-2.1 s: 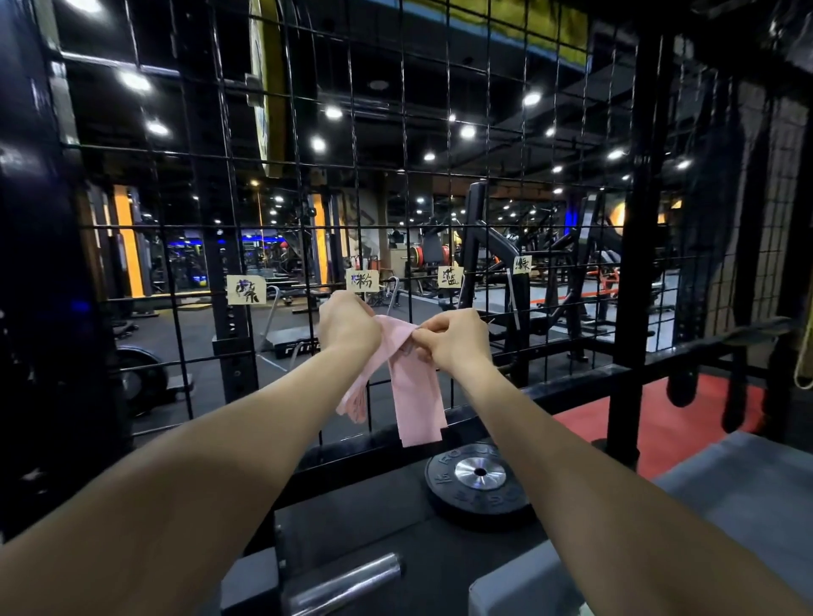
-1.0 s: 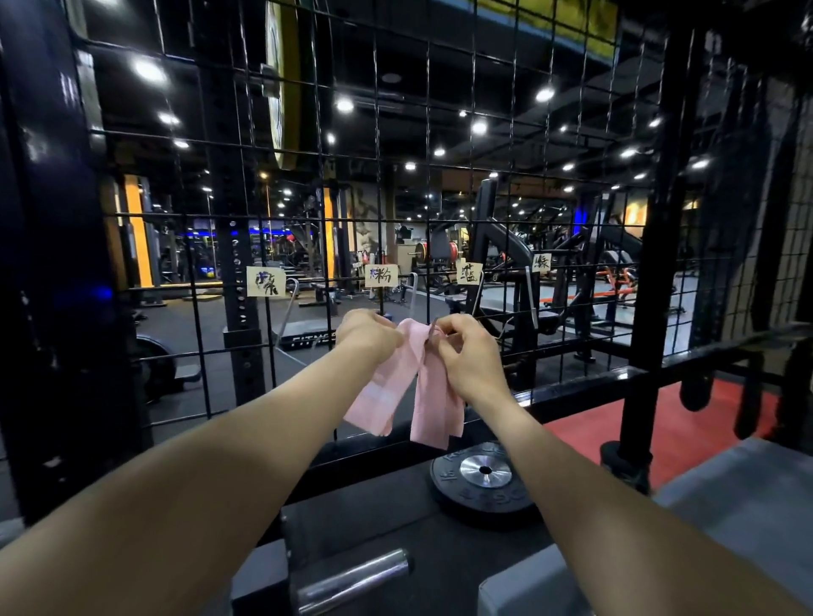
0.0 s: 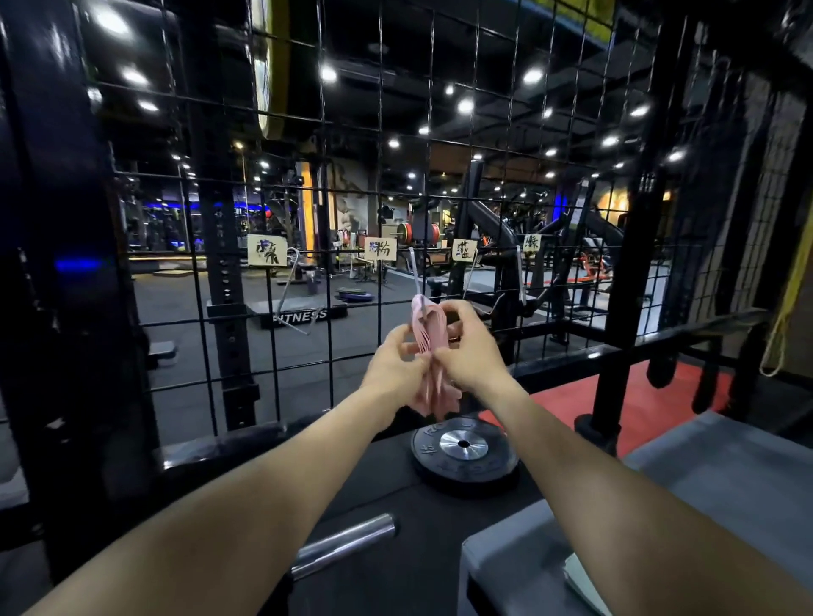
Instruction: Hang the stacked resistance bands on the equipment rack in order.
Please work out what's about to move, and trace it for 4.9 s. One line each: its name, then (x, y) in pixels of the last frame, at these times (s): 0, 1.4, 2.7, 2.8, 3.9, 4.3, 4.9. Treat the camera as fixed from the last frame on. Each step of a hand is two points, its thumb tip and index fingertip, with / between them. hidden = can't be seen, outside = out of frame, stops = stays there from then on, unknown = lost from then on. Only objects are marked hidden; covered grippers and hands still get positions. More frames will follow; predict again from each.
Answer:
stack of pink resistance bands: (431, 349) (438, 375) stops
stack of green resistance bands: (584, 587) (584, 587) outside outside outside outside outside
left hand: (427, 351)/(423, 325) (636, 584)/(626, 548) outside outside outside outside outside
right hand: (438, 350)/(435, 310) (712, 587)/(699, 556) outside outside outside outside outside

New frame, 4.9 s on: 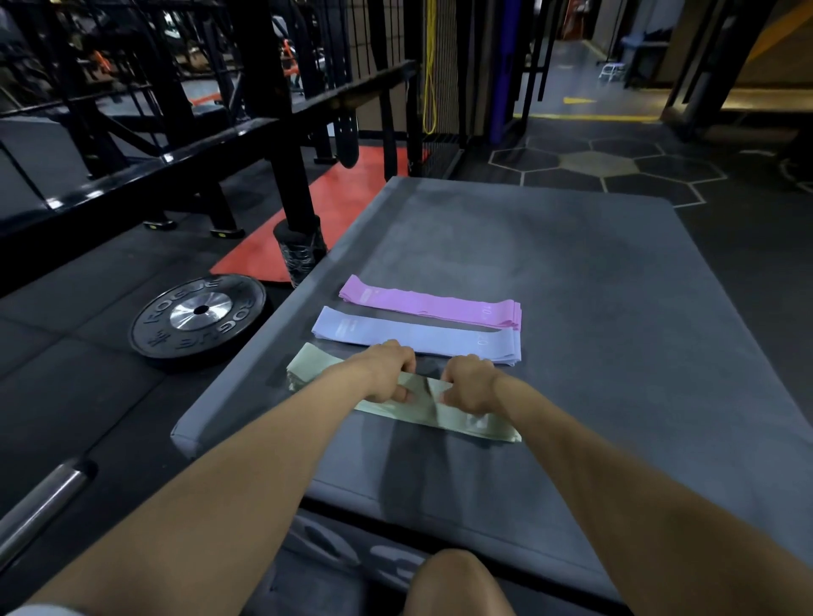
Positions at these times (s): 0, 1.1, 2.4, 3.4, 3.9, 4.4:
stack of green resistance bands: (406, 396) (411, 414) outside hidden outside outside
left hand: (413, 396)/(409, 373) (398, 413)/(398, 387) outside/(158, 502) outside outside outside
right hand: (441, 386)/(445, 376) (453, 406)/(445, 387) (319, 446)/(270, 488) outside (37, 37)/outside outside

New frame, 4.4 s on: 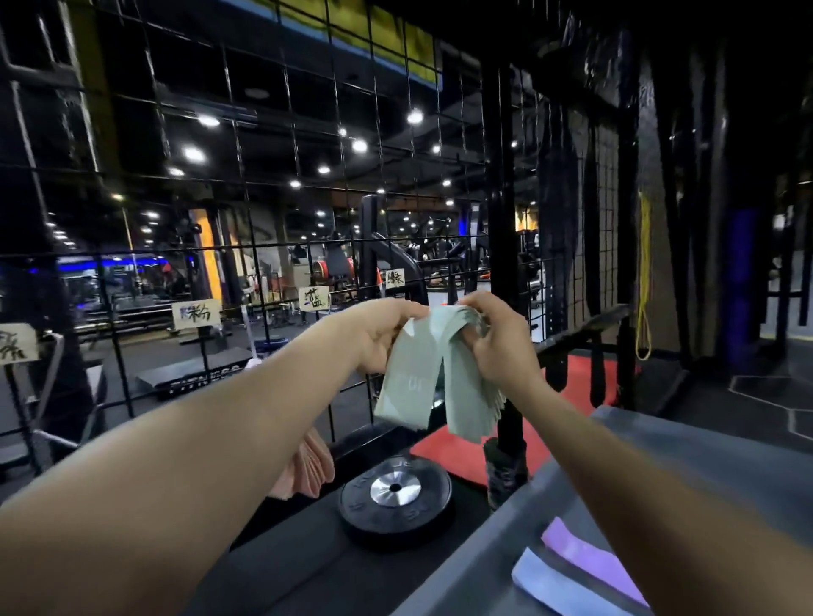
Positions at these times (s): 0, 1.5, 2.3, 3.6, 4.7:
stack of green resistance bands: (438, 368) (375, 344) (386, 351) (372, 358) (376, 361)
left hand: (434, 313)/(434, 329) (378, 300)/(379, 316) (379, 307)/(383, 318) (364, 302)/(373, 301) (366, 312)/(393, 306)
right hand: (455, 322)/(453, 316) (393, 337)/(387, 342) (405, 324)/(407, 336) (395, 340)/(392, 337) (399, 331)/(399, 331)

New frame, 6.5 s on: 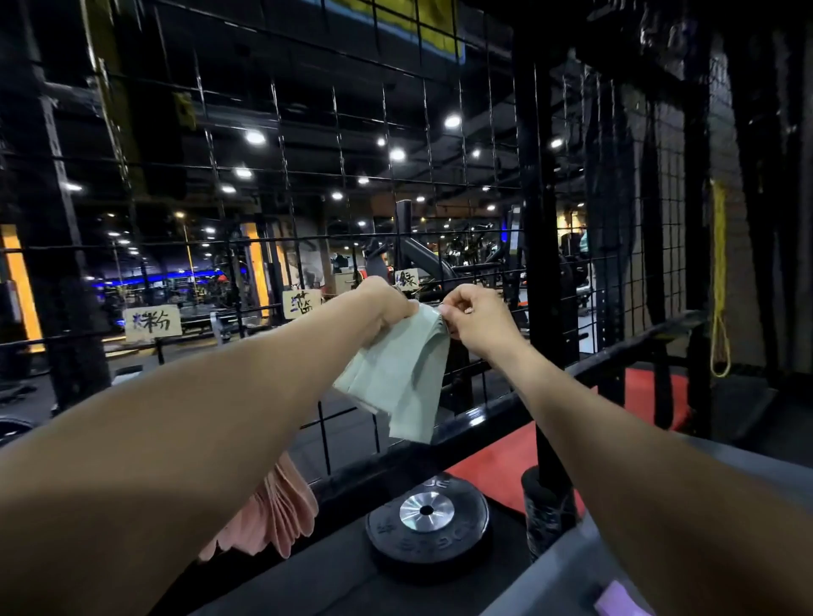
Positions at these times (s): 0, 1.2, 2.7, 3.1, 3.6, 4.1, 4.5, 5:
stack of green resistance bands: (401, 368) (404, 375) (422, 368) stops
left hand: (417, 305)/(391, 310) (391, 344)/(387, 338) (423, 346)/(395, 351) (399, 356)/(402, 350) (395, 371)/(400, 346) (460, 428)/(461, 392) (587, 614)/(587, 560) outside
right hand: (437, 307)/(438, 312) (407, 352)/(420, 356) (455, 343)/(457, 345) (442, 357)/(449, 353) (457, 373)/(455, 353) (514, 432)/(519, 399) outside/(703, 591) outside

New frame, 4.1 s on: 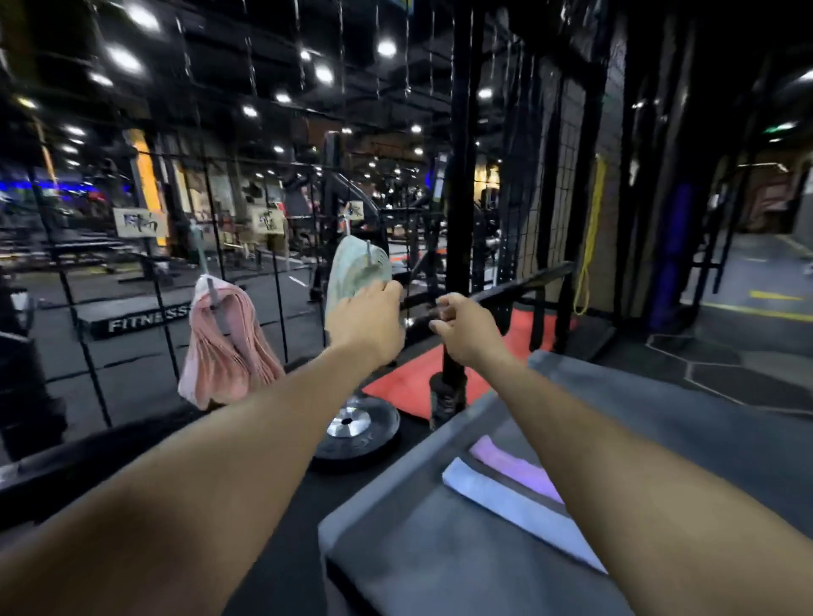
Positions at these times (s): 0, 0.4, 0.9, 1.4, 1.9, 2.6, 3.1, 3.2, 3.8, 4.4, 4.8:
stack of blue resistance bands: (523, 512) (523, 512) (523, 512) (544, 513) (541, 513) (549, 515) (555, 519) (556, 519) (583, 549) (588, 556) (589, 541)
left hand: (396, 317)/(397, 295) (465, 417)/(468, 393) (537, 541)/(539, 516) (556, 544)/(563, 531) (550, 538)/(564, 529) (543, 524)/(554, 521) (531, 523)/(546, 490) (533, 525)/(542, 495) (562, 549)/(566, 529) (560, 550)/(556, 532) (539, 534)/(545, 523)
right hand: (431, 322)/(436, 303) (523, 418)/(527, 405) (652, 563)/(642, 561) (647, 552)/(662, 575) (631, 562)/(644, 567) (641, 575)/(645, 571) (648, 579)/(643, 560) (650, 581)/(645, 561) (690, 608)/(690, 589) (700, 611)/(704, 600) (684, 578)/(691, 571)

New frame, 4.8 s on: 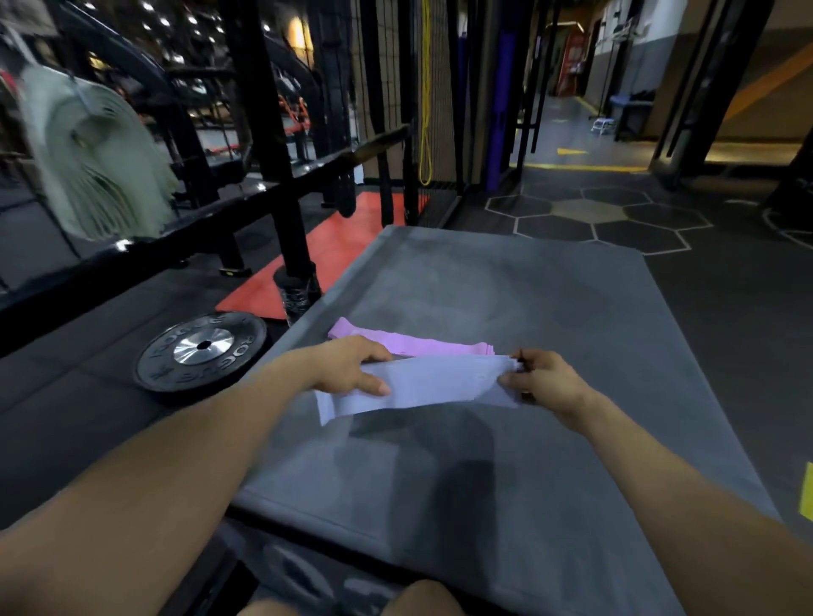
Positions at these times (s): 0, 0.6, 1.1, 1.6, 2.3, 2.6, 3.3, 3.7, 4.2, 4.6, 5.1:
stack of blue resistance bands: (419, 382) (320, 401) (156, 402) outside outside outside outside outside outside outside outside
left hand: (388, 390)/(394, 379) (295, 419)/(326, 396) (120, 414)/(158, 384) outside unknown
right hand: (502, 383)/(507, 376) (407, 414)/(406, 409) (102, 305)/(94, 369) outside unknown

